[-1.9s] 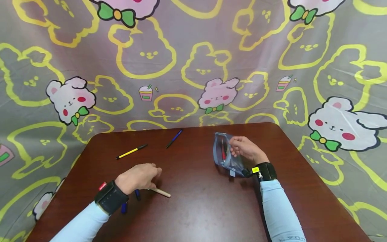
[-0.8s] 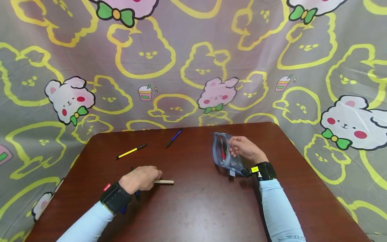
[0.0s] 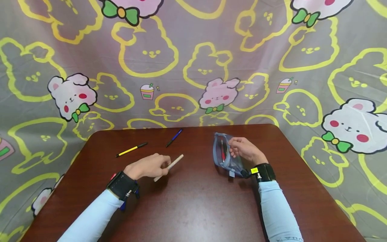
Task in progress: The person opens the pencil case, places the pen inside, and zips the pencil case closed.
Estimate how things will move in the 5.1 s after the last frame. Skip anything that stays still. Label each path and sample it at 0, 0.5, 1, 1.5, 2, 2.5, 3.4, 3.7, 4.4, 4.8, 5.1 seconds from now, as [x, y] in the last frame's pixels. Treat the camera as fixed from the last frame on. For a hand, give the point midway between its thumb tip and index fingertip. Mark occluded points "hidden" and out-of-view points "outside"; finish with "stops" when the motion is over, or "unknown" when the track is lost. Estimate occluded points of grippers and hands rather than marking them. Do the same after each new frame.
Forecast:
beige pen: [169, 167] [173, 163] [180, 156] [189, 151] [201, 148] [211, 148] hidden hidden hidden hidden hidden
left hand: [168, 171] [172, 165] [180, 158] [190, 153] [202, 151] [212, 150] [223, 148] [220, 149] [211, 148] [204, 147] [198, 148]

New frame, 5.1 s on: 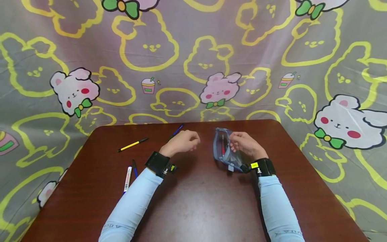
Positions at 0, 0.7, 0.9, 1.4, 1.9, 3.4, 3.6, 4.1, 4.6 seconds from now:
blue pen with black grip: [135, 171] [135, 171] [135, 171] [135, 171] [135, 171] [138, 176] [139, 175] [143, 168] [168, 153]
left hand: [199, 143] [179, 147] [170, 148] [146, 152] [137, 163] [136, 169] [137, 170] [147, 161] [175, 146]

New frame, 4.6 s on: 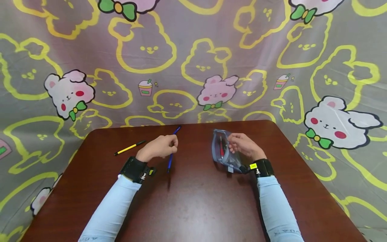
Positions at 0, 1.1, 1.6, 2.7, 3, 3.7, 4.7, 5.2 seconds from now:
blue pen with black grip: [171, 157] [194, 149] [208, 144] [221, 147] [224, 149] hidden hidden hidden
left hand: [174, 149] [196, 141] [209, 136] [221, 138] [225, 141] [227, 145] [213, 139] [200, 136]

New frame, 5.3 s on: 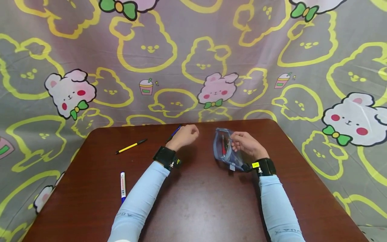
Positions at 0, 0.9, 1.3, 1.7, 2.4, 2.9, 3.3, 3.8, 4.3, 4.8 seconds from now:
blue pen with black grip: [174, 133] [174, 133] [174, 133] [177, 132] [176, 132] [176, 132] [175, 133] [176, 132] [179, 133] [186, 136]
left hand: [198, 133] [176, 130] [175, 131] [173, 132] [171, 137] [170, 139] [172, 139] [173, 139] [177, 143] [183, 144]

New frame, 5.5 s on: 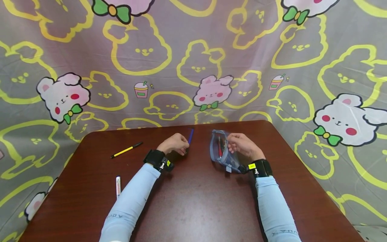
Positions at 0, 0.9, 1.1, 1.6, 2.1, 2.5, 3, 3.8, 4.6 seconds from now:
blue pen with black grip: [190, 140] [205, 144] [208, 145] [215, 145] [221, 146] hidden hidden hidden hidden
left hand: [188, 147] [204, 153] [206, 153] [212, 153] [220, 149] [218, 149] [210, 145] [197, 141] [177, 139]

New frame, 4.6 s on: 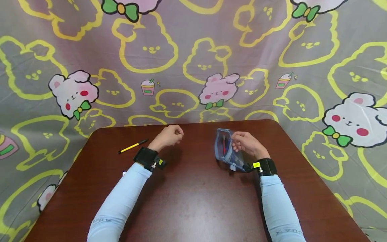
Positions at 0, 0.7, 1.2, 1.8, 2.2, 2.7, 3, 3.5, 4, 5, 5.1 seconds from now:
yellow pen with black grip: [133, 146] [133, 146] [133, 146] [133, 146] [133, 146] [133, 146] [135, 144] [135, 145] [138, 146] [152, 145] [155, 144]
left hand: [182, 136] [166, 138] [153, 138] [137, 140] [133, 142] [130, 147] [130, 147] [130, 148] [135, 148] [152, 145] [154, 144]

